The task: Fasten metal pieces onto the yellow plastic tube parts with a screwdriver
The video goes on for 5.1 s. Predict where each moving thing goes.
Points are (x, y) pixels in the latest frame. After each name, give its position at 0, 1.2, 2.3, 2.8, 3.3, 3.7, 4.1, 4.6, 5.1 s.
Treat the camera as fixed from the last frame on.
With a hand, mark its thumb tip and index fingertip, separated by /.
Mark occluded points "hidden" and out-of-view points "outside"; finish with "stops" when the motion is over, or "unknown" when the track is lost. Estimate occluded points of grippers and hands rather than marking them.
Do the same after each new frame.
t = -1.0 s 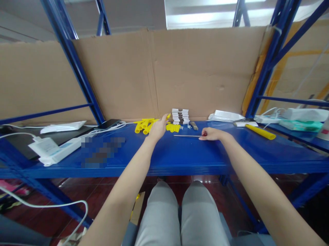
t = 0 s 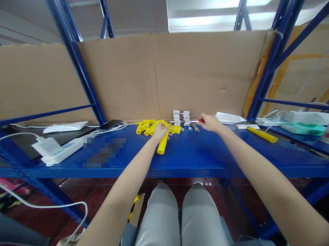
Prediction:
red-handled screwdriver: (193, 122) (187, 122) (184, 121) (183, 120) (182, 121) stops
yellow plastic tube handle with flat head: (164, 139) (163, 140) (157, 136) (155, 135) stops
left hand: (169, 127)/(167, 124) (166, 127)/(165, 124) (162, 125)/(160, 118) (160, 125)/(159, 117) (159, 125)/(158, 117) stops
right hand: (197, 121)/(199, 121) (190, 122)/(190, 121) (188, 120)/(189, 119) (188, 122)/(189, 122) (187, 124)/(189, 122) (187, 123)/(188, 124) (186, 125)/(187, 124) stops

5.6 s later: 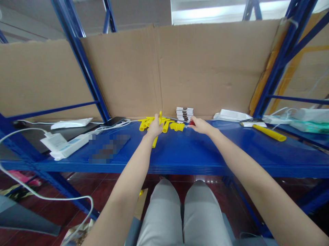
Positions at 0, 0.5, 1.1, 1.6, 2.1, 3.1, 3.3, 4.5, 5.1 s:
yellow plastic tube handle with flat head: (157, 133) (156, 133) (157, 132) (155, 128) (151, 127) stops
right hand: (189, 126)/(190, 123) (188, 125)/(189, 124) (187, 129)/(189, 129) stops

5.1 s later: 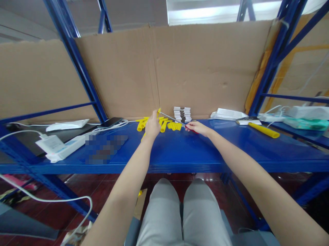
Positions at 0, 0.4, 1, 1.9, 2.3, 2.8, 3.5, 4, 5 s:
red-handled screwdriver: (181, 123) (182, 123) (182, 124) (183, 124) (185, 124) (188, 123) (192, 124) (196, 128) (196, 133)
yellow plastic tube handle with flat head: (150, 127) (150, 128) (150, 128) (150, 128) (152, 129) (162, 135) (164, 138) (162, 134) (169, 142)
left hand: (157, 119)/(158, 110) (157, 120)/(159, 111) (157, 120)/(158, 112) (159, 121)/(159, 114) (161, 123)/(162, 115) (170, 123)/(167, 116) (172, 130)/(171, 125) (167, 125)/(168, 121) (180, 134)/(180, 130)
right hand: (184, 127)/(186, 129) (184, 127)/(187, 127) (185, 125)/(187, 129) (184, 128)/(188, 128) (186, 128)/(190, 127) (190, 127)/(195, 123) (199, 129)/(200, 126) (203, 130)/(201, 130) (193, 131)/(191, 129)

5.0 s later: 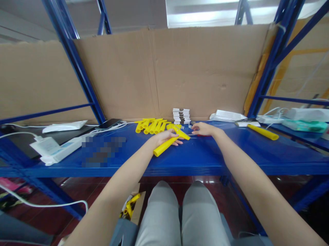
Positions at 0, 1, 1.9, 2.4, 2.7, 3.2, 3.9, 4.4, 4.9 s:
red-handled screwdriver: (195, 135) (205, 133) stops
left hand: (179, 136)/(179, 131) (182, 137)/(184, 134) (183, 136)/(183, 132) (182, 137)/(184, 133) (182, 138)/(183, 134) (183, 138)/(181, 133) (183, 138)/(182, 132) (183, 137)/(183, 134) (182, 137)/(187, 136)
right hand: (192, 133)/(190, 131) (180, 130)/(179, 131) (179, 132)/(179, 131) (180, 131)/(179, 133) (180, 129)/(179, 131) (182, 133)/(180, 131) (182, 133)/(180, 132) (182, 131)/(179, 132) (182, 132)/(180, 134)

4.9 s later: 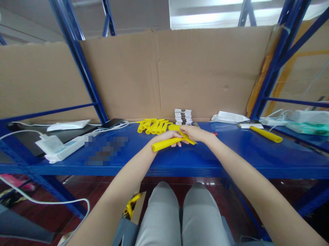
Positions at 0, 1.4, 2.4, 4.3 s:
yellow plastic tube handle with flat head: (170, 142) (170, 143) (168, 140) (182, 127)
left hand: (183, 138)/(189, 137) (185, 137)/(182, 133) (180, 134)/(183, 135) (187, 124)/(191, 123)
right hand: (184, 132)/(182, 135) (183, 131)/(181, 131) (191, 125)/(188, 125) (205, 124)/(201, 125)

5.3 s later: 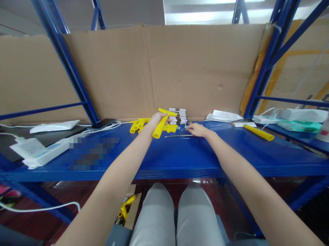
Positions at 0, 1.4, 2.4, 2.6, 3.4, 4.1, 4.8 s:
yellow plastic tube handle with flat head: (161, 124) (173, 134) stops
flat yellow plastic cover plate: hidden (181, 130) (182, 129) (182, 129) (183, 130) (187, 120) (195, 117)
left hand: (168, 114)/(170, 114) (175, 136)/(179, 132) (176, 136)/(180, 132) (177, 136)/(181, 133) (175, 135)/(182, 131) (172, 136)/(180, 132) (172, 136)/(180, 132)
right hand: (189, 129)/(184, 131) (186, 126)/(182, 126) (183, 129)/(180, 128) (184, 129)/(180, 128) (179, 128)/(179, 130) (187, 121)/(188, 123) (193, 118)/(194, 117)

